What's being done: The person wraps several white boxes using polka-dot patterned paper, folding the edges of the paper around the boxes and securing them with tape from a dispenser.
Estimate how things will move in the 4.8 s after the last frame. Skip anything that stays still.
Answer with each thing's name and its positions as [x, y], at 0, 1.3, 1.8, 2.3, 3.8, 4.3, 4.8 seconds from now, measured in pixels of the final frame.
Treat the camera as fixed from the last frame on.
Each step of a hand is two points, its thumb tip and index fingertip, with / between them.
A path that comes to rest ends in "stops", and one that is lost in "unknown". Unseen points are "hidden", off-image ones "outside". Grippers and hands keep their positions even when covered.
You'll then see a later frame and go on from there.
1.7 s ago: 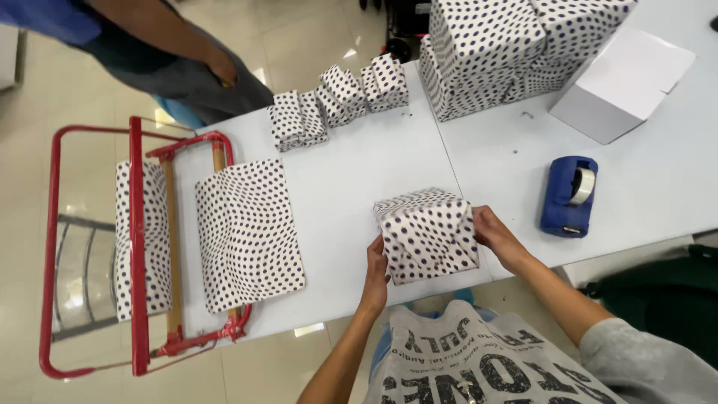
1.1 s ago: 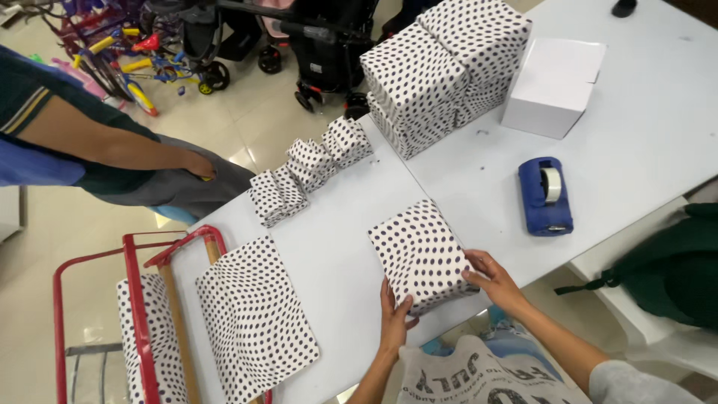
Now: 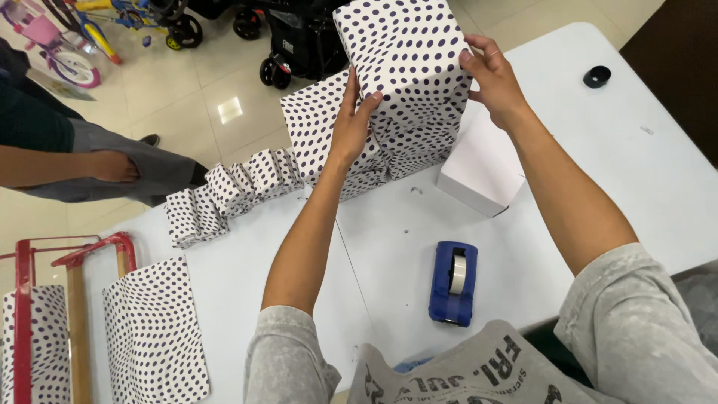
polka-dot wrapped box: [406, 58] [368, 151] stops
white cardboard box: [485, 163] [485, 163] [485, 163] hidden hidden [408, 232] [310, 302]
polka-dot wrapping paper sheet: [155, 334] [155, 334] [163, 336] [234, 346] [266, 343] [288, 320] [259, 328]
left hand: [377, 91]/[350, 65] [241, 390]/[225, 372] [207, 391]/[206, 387] [199, 388]/[197, 390] [302, 401]/[282, 367] [332, 367]/[314, 338] outside/[240, 388]

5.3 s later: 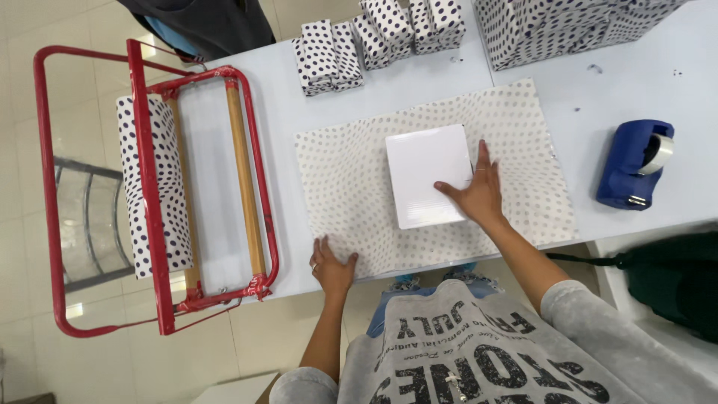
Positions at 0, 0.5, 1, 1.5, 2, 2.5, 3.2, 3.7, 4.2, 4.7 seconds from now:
white cardboard box: [431, 176] [433, 173] [450, 170] [444, 169] [450, 170] [453, 168] [452, 162] [461, 168] hidden hidden
polka-dot wrapping paper sheet: [376, 185] [378, 183] [500, 159] [495, 162] [499, 164] [493, 158] [500, 151] [492, 159] [444, 167] [443, 171]
left hand: [355, 256]/[325, 238] [351, 238]/[345, 246] [422, 232]/[427, 214] [405, 266]/[402, 251] [438, 277]/[444, 276] [437, 210]/[428, 185] [440, 207]/[431, 180] [443, 209]/[430, 180] [451, 205]/[432, 167] [450, 209]/[442, 170]
right hand: [434, 184]/[482, 142] [430, 201]/[430, 167] [421, 152]/[424, 164] [414, 154]/[422, 163] [418, 152]/[423, 162] [425, 147]/[431, 157] [437, 161]/[455, 122] [550, 185]/[573, 175] [470, 209]/[463, 200] [471, 249]/[476, 211]

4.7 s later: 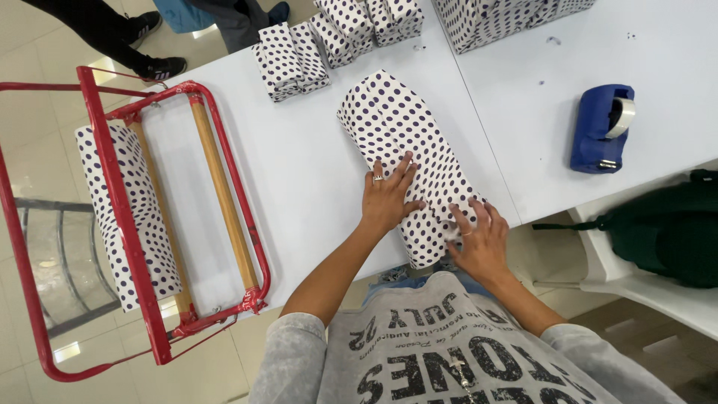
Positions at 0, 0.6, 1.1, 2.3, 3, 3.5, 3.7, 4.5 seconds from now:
polka-dot wrapping paper sheet: [413, 168] [419, 171] [426, 175] [416, 162] [415, 157] [421, 161] [424, 165] [429, 165]
left hand: [426, 203]/[413, 167] [426, 205]/[411, 168] [431, 207]/[413, 168] [423, 213]/[414, 172] [428, 211]/[416, 168] [416, 187]/[419, 165] stops
right hand: [451, 240]/[450, 203] [500, 243]/[503, 227] [449, 143]/[446, 126] [380, 65]/[411, 72] [381, 111]/[378, 94] [431, 193]/[432, 172] [478, 171]/[473, 163] [622, 150]/[616, 158]

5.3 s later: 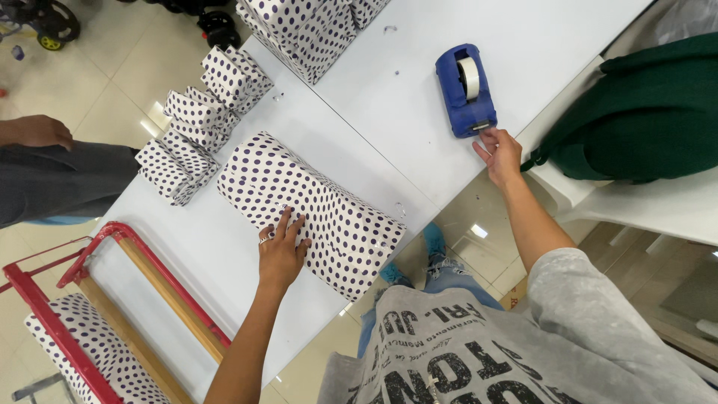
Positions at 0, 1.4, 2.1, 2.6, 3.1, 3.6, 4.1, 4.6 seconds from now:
polka-dot wrapping paper sheet: [311, 215] [297, 219] [294, 221] [293, 222] [286, 225] [291, 226] [299, 219] [309, 214]
piece of clear tape: [484, 131] [293, 231] [297, 239] [295, 240] hidden hidden hidden hidden
left hand: [305, 240]/[300, 220] [297, 247]/[272, 213] [293, 249]/[287, 225] [293, 251]/[287, 224] [277, 254]/[266, 220] [274, 278]/[280, 261] [293, 291]/[310, 274] [324, 293]/[311, 278]
right hand: [491, 128]/[487, 132] [294, 233]/[293, 231] [298, 236]/[302, 232] [296, 238]/[304, 228] [306, 243]/[316, 235] [320, 225]/[329, 215] [367, 224]/[361, 218] [390, 215]/[374, 200]

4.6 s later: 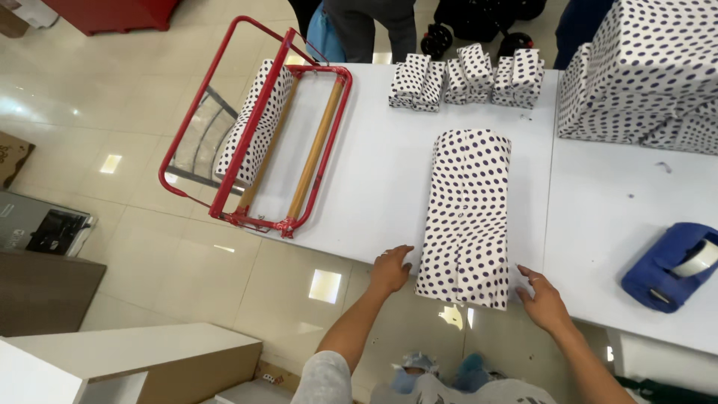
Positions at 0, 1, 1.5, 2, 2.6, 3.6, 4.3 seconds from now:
polka-dot wrapping paper sheet: [467, 218] [467, 218] [462, 228] [455, 244] [459, 231] [465, 249] [462, 239]
left hand: [410, 264]/[413, 247] [411, 260]/[404, 256] [412, 262]/[412, 257] [400, 270]/[407, 270] [406, 268]/[411, 268] [406, 269]/[396, 276] [422, 278]/[427, 277]
right hand: [518, 287]/[520, 266] [521, 275]/[520, 265] [505, 268]/[498, 273] [477, 289]/[475, 283] [454, 325]/[460, 321] [498, 292]/[497, 300] [481, 312]/[481, 293]

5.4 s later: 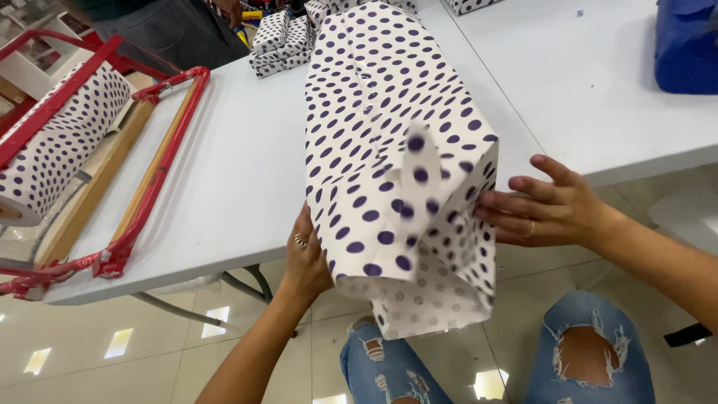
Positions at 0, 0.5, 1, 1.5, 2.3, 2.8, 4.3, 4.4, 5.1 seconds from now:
polka-dot wrapping paper sheet: [398, 157] [402, 148] [403, 144] [400, 143] [398, 142] [401, 143] [400, 122] [398, 122] [407, 121]
left hand: [360, 240]/[351, 226] [377, 253]/[394, 234] [400, 257]/[440, 238] [418, 248]/[440, 233] [409, 250]/[412, 245] [399, 253]/[420, 247] [405, 236]/[383, 234] [404, 231]/[383, 228] [432, 210]/[377, 175]
right hand: [483, 223]/[473, 215] [479, 240]/[445, 228] [480, 269]/[439, 240] [422, 213]/[418, 88] [415, 202]/[383, 198] [426, 227]/[392, 229] [451, 224]/[456, 204] [453, 212]/[458, 197] [446, 188]/[483, 166]

